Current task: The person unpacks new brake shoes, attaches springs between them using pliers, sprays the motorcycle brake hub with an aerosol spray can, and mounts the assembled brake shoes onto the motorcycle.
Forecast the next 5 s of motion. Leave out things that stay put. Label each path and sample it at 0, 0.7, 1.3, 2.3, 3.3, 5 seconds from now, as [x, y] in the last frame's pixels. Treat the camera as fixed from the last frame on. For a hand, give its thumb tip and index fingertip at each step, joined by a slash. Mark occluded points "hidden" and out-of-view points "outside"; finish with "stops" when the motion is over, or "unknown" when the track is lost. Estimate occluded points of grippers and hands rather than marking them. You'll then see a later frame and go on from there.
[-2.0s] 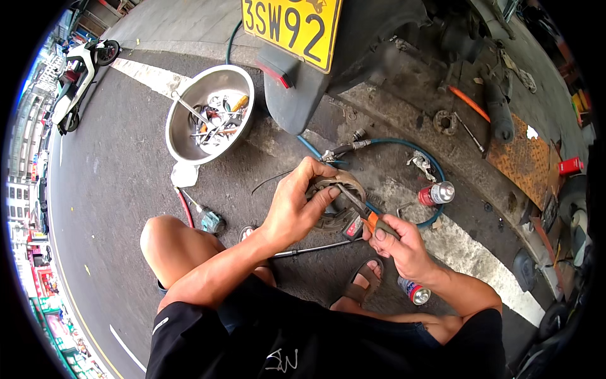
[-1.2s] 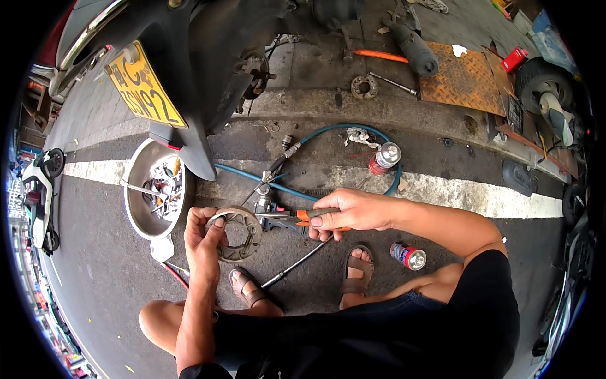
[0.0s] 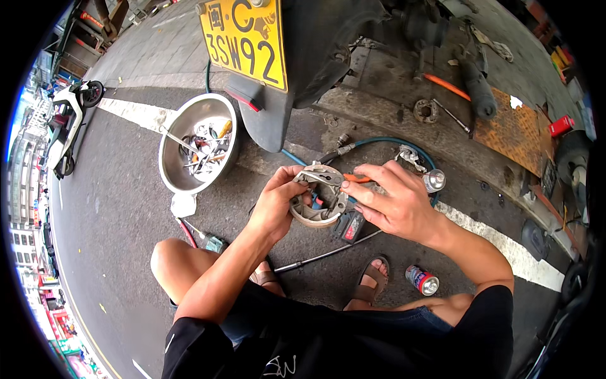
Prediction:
brake shoe assembly with springs: [317, 196] [354, 195] [275, 216] [308, 194] [322, 214] [295, 241]
orange-handled pliers: [345, 180] [379, 177] [298, 199] [351, 164] [466, 226] [466, 226]
red and white aerosol can with straw: [431, 182] [431, 182] [431, 182] [431, 182] [431, 182] [377, 119]
left hand: [303, 185]/[304, 174] [300, 191]/[302, 177] [285, 180]/[288, 173] [287, 191]/[288, 179] [310, 201]/[311, 200] [300, 252]/[299, 242]
right hand: [362, 205]/[346, 184] [352, 210]/[339, 192] [347, 202]/[344, 181] [373, 189]/[372, 175] [408, 288]/[426, 269] [386, 85]/[381, 74]

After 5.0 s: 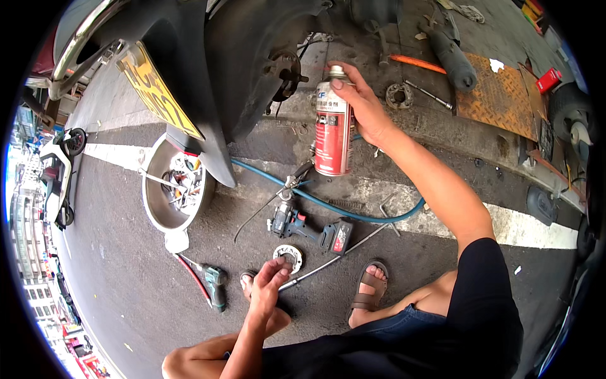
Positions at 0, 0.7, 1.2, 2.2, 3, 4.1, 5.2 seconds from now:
red and white aerosol can with straw: [333, 123] [344, 140] [341, 138] [339, 135] [344, 136] [343, 131] [347, 131]
left hand: [286, 274]/[285, 263] [315, 299]/[317, 294] [316, 298]/[319, 295] [315, 297]/[317, 293] [282, 114]/[261, 100] [268, 221]/[265, 213] [279, 239]/[264, 225]
right hand: [333, 84]/[329, 70] [313, 128]/[313, 99] [309, 126]/[310, 97] [308, 122]/[312, 92] [335, 91]/[331, 90] [330, 88]/[325, 86] [334, 86]/[330, 81]

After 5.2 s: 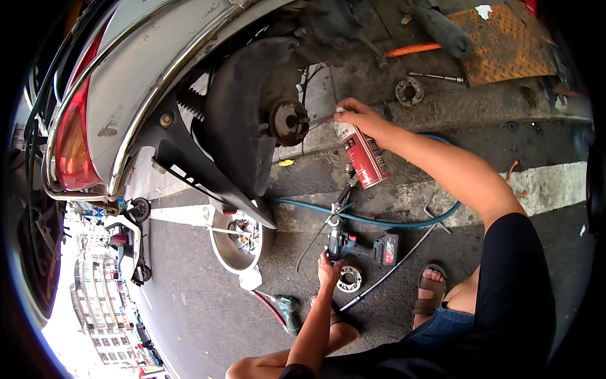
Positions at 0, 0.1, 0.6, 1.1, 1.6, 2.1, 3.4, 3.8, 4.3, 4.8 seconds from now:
brake shoe assembly with springs: [348, 279] [348, 279] [348, 279] [348, 279] [359, 278] [311, 258] [323, 162] [321, 156] [326, 152] [335, 139]
red and white aerosol can with straw: [361, 152] [361, 153] [413, 155] [423, 146] stops
left hand: [343, 260]/[327, 251] [345, 261]/[329, 251] [314, 260]/[308, 246] [274, 276]/[277, 269] [319, 268]/[320, 258] [301, 254]/[304, 248] [273, 167]/[293, 161] [281, 149]/[299, 144] stops
right hand: [334, 115]/[332, 110] [335, 117]/[335, 112] [381, 145]/[374, 122] [344, 242]/[343, 237] [365, 272]/[359, 261] [302, 246]/[306, 240] [316, 141]/[312, 142] [317, 125]/[313, 132] [320, 122]/[317, 131] [324, 119]/[322, 123]

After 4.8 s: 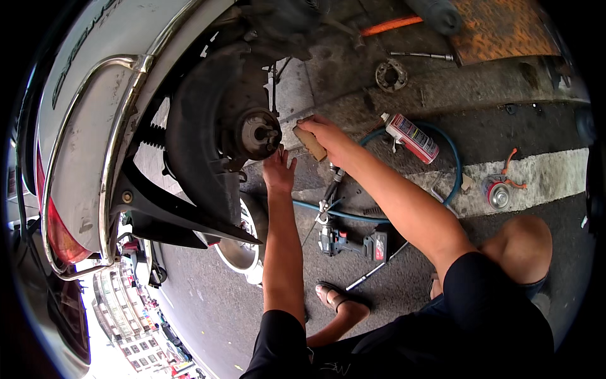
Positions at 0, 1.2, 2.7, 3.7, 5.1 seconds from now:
brake shoe assembly with springs: [310, 143] [273, 161] [282, 173] [266, 137] [258, 140]
left hand: [260, 153]/[274, 144] [249, 161]/[257, 150] [262, 164]/[272, 159] [257, 132]/[248, 135] [252, 133]/[234, 132]
right hand: [295, 124]/[294, 127] [282, 129]/[284, 124] [287, 161]/[285, 159] [272, 137]/[280, 131] [268, 139]/[271, 127]

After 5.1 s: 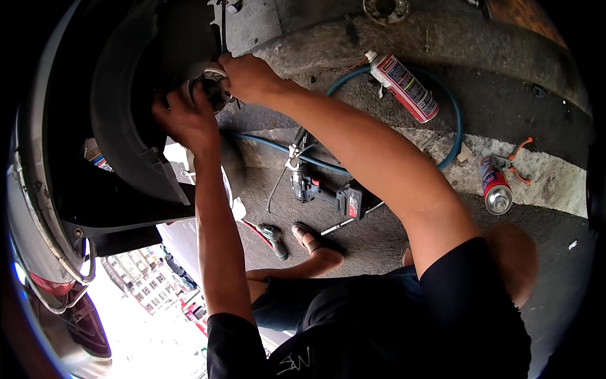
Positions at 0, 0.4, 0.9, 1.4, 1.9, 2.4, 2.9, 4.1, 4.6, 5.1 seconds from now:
brake shoe assembly with springs: [210, 89] [209, 89] [213, 86] [212, 87] [220, 82] [219, 82] [215, 74] [209, 85] stops
long steel socket: hidden hidden hidden hidden hidden [310, 107] [303, 104] [251, 85] [187, 87] [161, 99]
left hand: [202, 83]/[180, 87] [199, 84]/[176, 84] [202, 85]/[182, 87] [201, 84]/[184, 76] [203, 74]/[187, 74] [208, 66]/[184, 72] [213, 67]/[195, 68] [207, 76]/[190, 75] [213, 76]/[193, 74] [213, 73]/[196, 72]
right hand: [224, 84]/[228, 68] [223, 83]/[225, 67] [221, 82]/[229, 70] [220, 78]/[227, 76] [220, 79]/[231, 71] [219, 77]/[236, 69] [303, 122]/[302, 122] [251, 64]/[249, 59] [216, 89]/[196, 68] [209, 89]/[189, 65]

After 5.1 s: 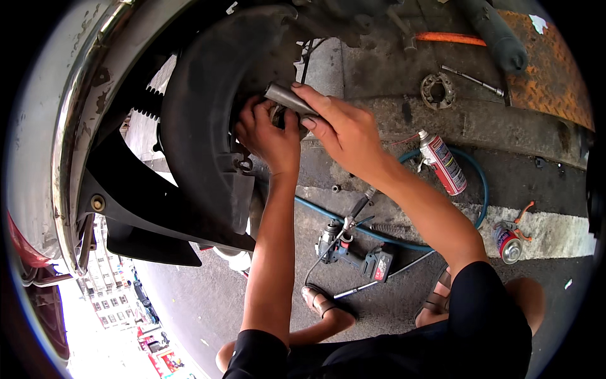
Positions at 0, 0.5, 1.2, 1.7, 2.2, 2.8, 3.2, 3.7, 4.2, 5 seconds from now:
brake shoe assembly with springs: [286, 116] [293, 115] [292, 111] [292, 115] [289, 118] [335, 145] [347, 187] [351, 202] [326, 216] [319, 193]
long steel socket: [295, 102] [326, 99] [309, 89] [305, 91] [332, 107] [371, 173] stops
left hand: [294, 110]/[278, 102] [291, 111]/[274, 102] [285, 114]/[272, 102] [283, 116]/[270, 106] [278, 111]/[268, 103] [299, 139]/[269, 127] [341, 189]/[329, 180] [334, 193]/[336, 182] [302, 211]/[310, 195] [302, 197]/[303, 181]
right hand: [312, 120]/[307, 88] [322, 116]/[324, 84] [317, 106]/[312, 79] [311, 111]/[304, 83] [333, 117]/[338, 107] [337, 118]/[335, 117] [325, 152]/[329, 158] [319, 168]/[321, 174] [331, 215]/[327, 205] [332, 188]/[328, 192]

